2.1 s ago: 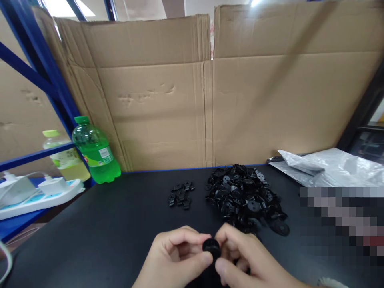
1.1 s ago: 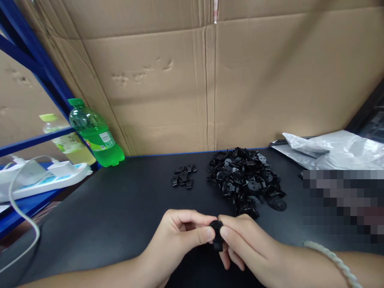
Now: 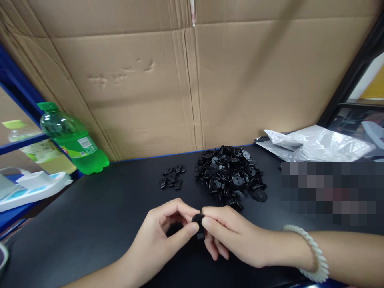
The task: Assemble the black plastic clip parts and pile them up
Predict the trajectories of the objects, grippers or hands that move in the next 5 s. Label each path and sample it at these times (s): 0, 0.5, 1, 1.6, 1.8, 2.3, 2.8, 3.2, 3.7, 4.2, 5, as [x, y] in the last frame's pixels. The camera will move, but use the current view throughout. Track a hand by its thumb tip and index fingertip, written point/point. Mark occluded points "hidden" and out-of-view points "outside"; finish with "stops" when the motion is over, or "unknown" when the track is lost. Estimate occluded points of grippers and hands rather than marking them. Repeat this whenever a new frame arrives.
black plastic disc clip: [199, 224] [168, 208] [143, 195] stops
black plastic disc clip: hidden hidden hidden hidden [239, 200] [219, 207] [205, 235] [211, 238] [204, 231] [206, 234] [175, 185]
left hand: [196, 224]/[199, 223] [168, 178]/[170, 173] [181, 205]/[192, 198] [195, 236]/[211, 233] [194, 236]/[212, 233] [194, 225]/[197, 195] [203, 232]/[198, 233] [206, 257]/[208, 229] [208, 237]/[197, 230] [211, 238]/[202, 235] [176, 190]/[173, 190]
right hand: [200, 219]/[206, 238] [205, 239]/[195, 243] [210, 246]/[198, 255] [245, 204]/[246, 203] [248, 202]/[255, 207] [221, 210]/[234, 224] [209, 233]/[220, 242] [205, 230]/[217, 239] [203, 225]/[209, 236] [202, 233]/[213, 239] [205, 220]/[203, 225]

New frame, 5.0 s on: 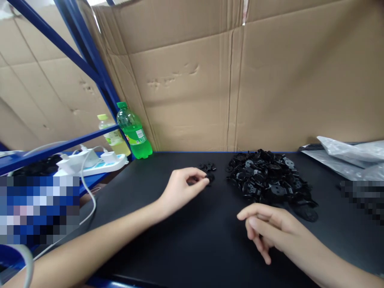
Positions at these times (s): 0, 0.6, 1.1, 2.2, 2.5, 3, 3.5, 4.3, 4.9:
black plastic disc clip: hidden hidden [271, 213] [248, 218] [240, 224] [237, 219] [234, 221] [241, 226] [240, 233]
left hand: [211, 183]/[207, 183] [184, 180]/[184, 178] [202, 182]/[202, 179] [237, 235]/[236, 196] [239, 236]/[241, 210] [240, 236]/[242, 215] [239, 231]/[241, 224] [244, 241]/[244, 220] [251, 235]/[234, 230]
right hand: [242, 217]/[237, 223] [241, 222]/[238, 231] [251, 247]/[243, 255] [253, 220]/[267, 233] [244, 228]/[259, 244] [243, 226]/[247, 240] [241, 222]/[250, 231] [241, 224]/[241, 228] [239, 229]/[248, 242]

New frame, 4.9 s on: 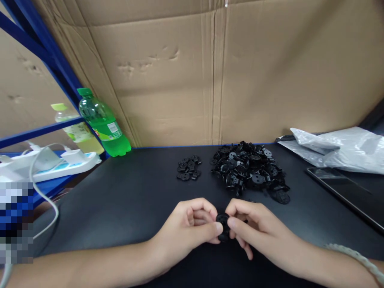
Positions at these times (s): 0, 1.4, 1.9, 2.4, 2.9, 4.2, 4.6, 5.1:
black plastic disc clip: [223, 226] [212, 216] [186, 182] stops
black plastic disc clip: hidden hidden hidden [246, 198] [219, 211] [224, 224] [226, 227] [220, 219]
left hand: [232, 227]/[217, 223] [214, 210]/[209, 209] [184, 166]/[187, 163] [207, 216]/[220, 215] [223, 216]/[218, 209] [232, 225]/[221, 225] [231, 225]/[224, 225] [219, 218]/[217, 219]
right hand: [222, 222]/[230, 233] [222, 220]/[226, 233] [225, 226]/[228, 241] [254, 197]/[245, 194] [243, 215]/[238, 221] [225, 218]/[234, 238] [224, 218]/[233, 239] [224, 215]/[229, 230]

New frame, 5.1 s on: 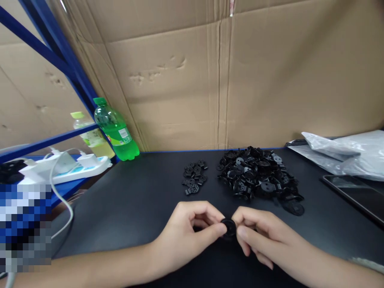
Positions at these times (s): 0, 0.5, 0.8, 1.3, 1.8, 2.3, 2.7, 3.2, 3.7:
black plastic disc clip: [229, 229] [190, 175] hidden hidden hidden hidden hidden hidden hidden
black plastic disc clip: hidden hidden hidden hidden [252, 193] [243, 208] [236, 227] [231, 237] [232, 242]
left hand: [227, 228]/[225, 229] [191, 174]/[192, 174] [209, 202]/[215, 203] [223, 236]/[233, 238] [223, 238]/[233, 240] [231, 245]/[235, 209] [238, 254]/[236, 224] [244, 254]/[222, 237] [240, 240]/[228, 243]
right hand: [232, 225]/[237, 241] [236, 230]/[238, 241] [246, 259]/[262, 274] [261, 194]/[248, 200] [260, 194]/[253, 204] [245, 205]/[250, 204] [234, 224]/[241, 222] [231, 238]/[235, 252] [230, 234]/[242, 255]

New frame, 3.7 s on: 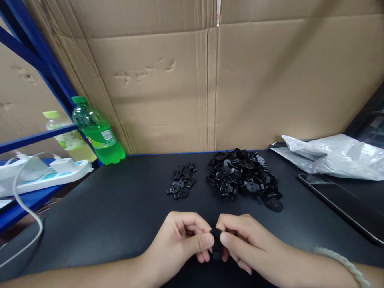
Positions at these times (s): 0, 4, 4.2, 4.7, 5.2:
black plastic disc clip: hidden [280, 211] [274, 198] [217, 222] [209, 232]
left hand: [224, 240]/[213, 244] [200, 238]/[217, 241] [200, 239]/[218, 241] [215, 252]/[207, 196] [218, 238]/[208, 237]

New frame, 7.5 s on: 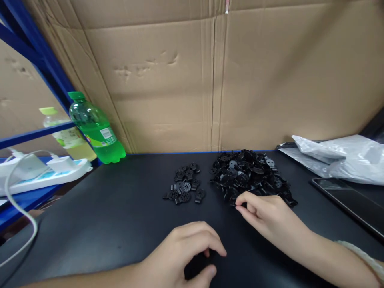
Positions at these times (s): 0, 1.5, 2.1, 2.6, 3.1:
black plastic disc clip: [238, 205] [229, 268] [220, 262] [218, 244] [220, 247]
left hand: [207, 269]/[226, 261] outside/[234, 254] outside/[215, 254] [225, 253]/[216, 234] [225, 244]/[217, 235]
right hand: [242, 206]/[236, 210] [219, 249]/[219, 261] [222, 258]/[234, 283] [219, 242]/[234, 276] [219, 242]/[231, 268]

